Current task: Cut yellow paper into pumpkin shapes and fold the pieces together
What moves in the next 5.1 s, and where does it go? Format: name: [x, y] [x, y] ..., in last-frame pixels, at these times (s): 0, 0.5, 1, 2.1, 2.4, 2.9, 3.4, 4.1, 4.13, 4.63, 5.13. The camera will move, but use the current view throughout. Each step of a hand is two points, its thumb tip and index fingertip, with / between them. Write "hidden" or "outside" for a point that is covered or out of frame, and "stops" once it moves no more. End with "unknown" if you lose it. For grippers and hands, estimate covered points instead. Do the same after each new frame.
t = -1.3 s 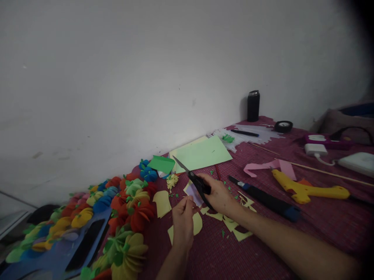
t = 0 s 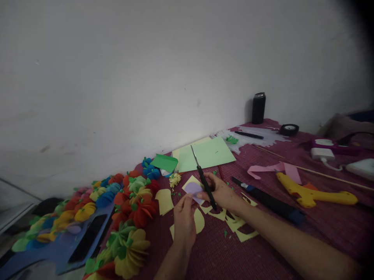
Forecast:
black-handled scissors: [204, 181] [206, 180] [206, 198] [204, 185] [204, 184] [203, 186] [196, 200] [193, 205] [193, 205] [194, 203] [196, 203]
purple paper template: [195, 191] [197, 192] [202, 210] [191, 195] [192, 195] [192, 197] [163, 193] stops
folded yellow paper piece: [192, 187] [194, 188] [198, 206] [188, 192] [188, 192] [189, 193] [160, 191] stops
left hand: [192, 194]/[197, 192] [195, 195]/[198, 198] [203, 209]/[203, 216] [193, 195]/[193, 193] [194, 195]/[194, 193] [192, 194]/[192, 192] [161, 190]/[162, 188] stops
right hand: [198, 196]/[200, 178] [201, 195]/[201, 180] [205, 210]/[199, 195] [197, 196]/[199, 183] [198, 196]/[200, 183] [197, 197]/[198, 183] [197, 209]/[190, 201] [194, 215]/[188, 208] [194, 215]/[188, 209] [196, 214]/[191, 209] [196, 213]/[193, 210]

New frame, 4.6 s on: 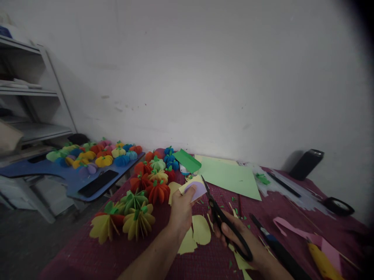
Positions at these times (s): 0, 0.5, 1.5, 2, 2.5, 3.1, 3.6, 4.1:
black-handled scissors: [219, 215] [222, 215] [245, 234] [247, 238] [247, 237] [257, 240] [263, 242] [264, 244]
purple paper template: [196, 190] [196, 190] [206, 201] [212, 210] [213, 213] [216, 219] [219, 224] [219, 224]
folded yellow paper piece: [193, 186] [193, 186] [203, 197] [209, 206] [211, 209] [215, 214] [217, 219] [217, 219]
left hand: [196, 186]/[196, 183] [196, 186]/[196, 183] [209, 199]/[209, 197] [213, 208]/[215, 206] [215, 211]/[217, 209] [218, 217]/[220, 216] [221, 222]/[222, 222] [220, 223]/[223, 222]
right hand: [220, 225]/[211, 217] [222, 225]/[213, 219] [249, 252]/[244, 249] [256, 256]/[238, 236] [254, 253]/[239, 244] [263, 258]/[255, 254] [272, 264]/[256, 254] [274, 268]/[253, 251]

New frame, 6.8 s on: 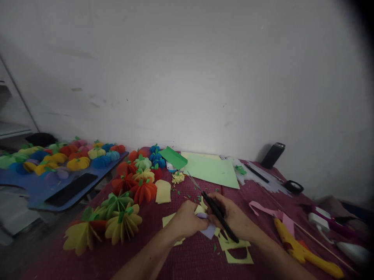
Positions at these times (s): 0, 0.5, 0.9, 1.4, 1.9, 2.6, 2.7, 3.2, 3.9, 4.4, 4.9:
black-handled scissors: [215, 210] [221, 193] [228, 207] [237, 227] [233, 238] [227, 230] [222, 224] [219, 223] [219, 223] [221, 224] [227, 226]
purple paper template: [206, 226] [206, 205] [198, 200] [194, 200] [195, 202] [198, 205] [200, 207] [200, 208] [200, 208] [200, 209] [202, 210]
folded yellow paper piece: [202, 216] [204, 200] [197, 195] [195, 196] [197, 198] [198, 200] [199, 202] [198, 203] [199, 203] [199, 204] [201, 206]
left hand: [206, 224]/[208, 225] [210, 207]/[210, 202] [202, 195]/[203, 192] [198, 193]/[197, 190] [199, 193]/[198, 192] [203, 197]/[201, 196] [204, 198]/[201, 197] [204, 198]/[201, 198] [204, 198]/[202, 198] [205, 199]/[202, 198] [206, 201]/[205, 200]
right hand: [210, 219]/[205, 204] [212, 205]/[214, 191] unknown

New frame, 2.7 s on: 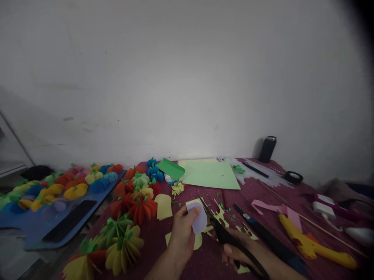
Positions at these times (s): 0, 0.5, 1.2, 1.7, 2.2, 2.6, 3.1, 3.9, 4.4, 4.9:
black-handled scissors: [223, 233] [219, 232] [219, 232] [222, 233] [227, 233] [234, 233] [247, 234] [258, 238] [254, 238] [254, 238]
purple paper template: [198, 218] [198, 219] [198, 219] [199, 220] [200, 221] [202, 223] [205, 227] [209, 238] [210, 242] [210, 242]
folded yellow paper piece: [197, 213] [197, 214] [197, 214] [197, 215] [199, 217] [202, 219] [205, 223] [209, 233] [210, 237] [210, 237]
left hand: [201, 208]/[199, 207] [200, 208]/[199, 208] [201, 208]/[199, 208] [201, 208]/[200, 208] [203, 210]/[203, 210] [206, 213]/[204, 213] [210, 219]/[209, 220] [216, 231]/[216, 229] [217, 236]/[218, 232] [217, 240]/[217, 236]
right hand: [224, 248]/[214, 240] [219, 246]/[210, 233] [219, 246]/[211, 237] [223, 249]/[216, 245] [228, 247]/[227, 252] [237, 248]/[232, 247] [249, 249]/[242, 247] [263, 259]/[261, 254] [267, 267]/[251, 252] [259, 257]/[254, 254]

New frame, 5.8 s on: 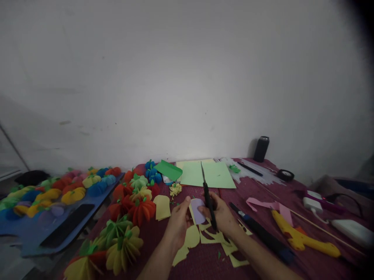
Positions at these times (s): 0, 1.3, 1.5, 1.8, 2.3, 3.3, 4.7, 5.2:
black-handled scissors: [208, 198] [206, 208] [205, 207] [205, 208] [206, 209] [205, 209] [206, 198] [206, 198]
folded yellow paper piece: [193, 211] [194, 232] stops
folded yellow paper piece: [179, 254] [179, 254] [179, 254] [179, 254] [179, 254] [177, 239] [201, 206] [201, 207]
left hand: [190, 200]/[198, 205] [189, 221]/[188, 220] [183, 211]/[181, 212] [177, 236]/[171, 225] [179, 248]/[167, 224] [172, 237]/[160, 222] [202, 208]/[204, 212] [204, 209]/[206, 215]
right hand: [199, 209]/[203, 197] [214, 215]/[210, 208] [216, 214]/[210, 207] [215, 215]/[210, 208] [214, 216]/[211, 208] [214, 216]/[210, 209] [209, 205]/[204, 191] [208, 206]/[203, 192]

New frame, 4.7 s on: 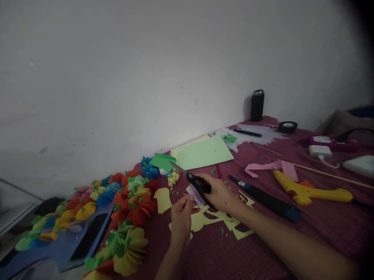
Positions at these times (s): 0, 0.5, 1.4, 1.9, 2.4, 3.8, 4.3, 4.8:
black-handled scissors: [197, 183] [197, 183] [202, 180] [202, 181] [203, 201] [199, 188] [191, 203] [190, 206]
purple paper template: [196, 195] [195, 195] [195, 195] [196, 196] [207, 218] [188, 199] [160, 195] [162, 197]
folded yellow paper piece: [193, 194] [192, 194] [195, 194] [197, 196] [203, 216] [185, 197] [154, 194] [156, 196]
left hand: [193, 196]/[198, 198] [195, 196]/[200, 201] [190, 196]/[195, 200] [193, 198]/[197, 201] [208, 217]/[210, 216] [191, 198]/[192, 195] [159, 194]/[158, 192] [161, 196]/[162, 192]
right hand: [200, 190]/[193, 177] [200, 191]/[193, 178] [197, 193]/[196, 178] [199, 194]/[197, 180] [205, 215]/[196, 201] [194, 199]/[194, 185] [192, 214]/[189, 208] [191, 218]/[187, 215]

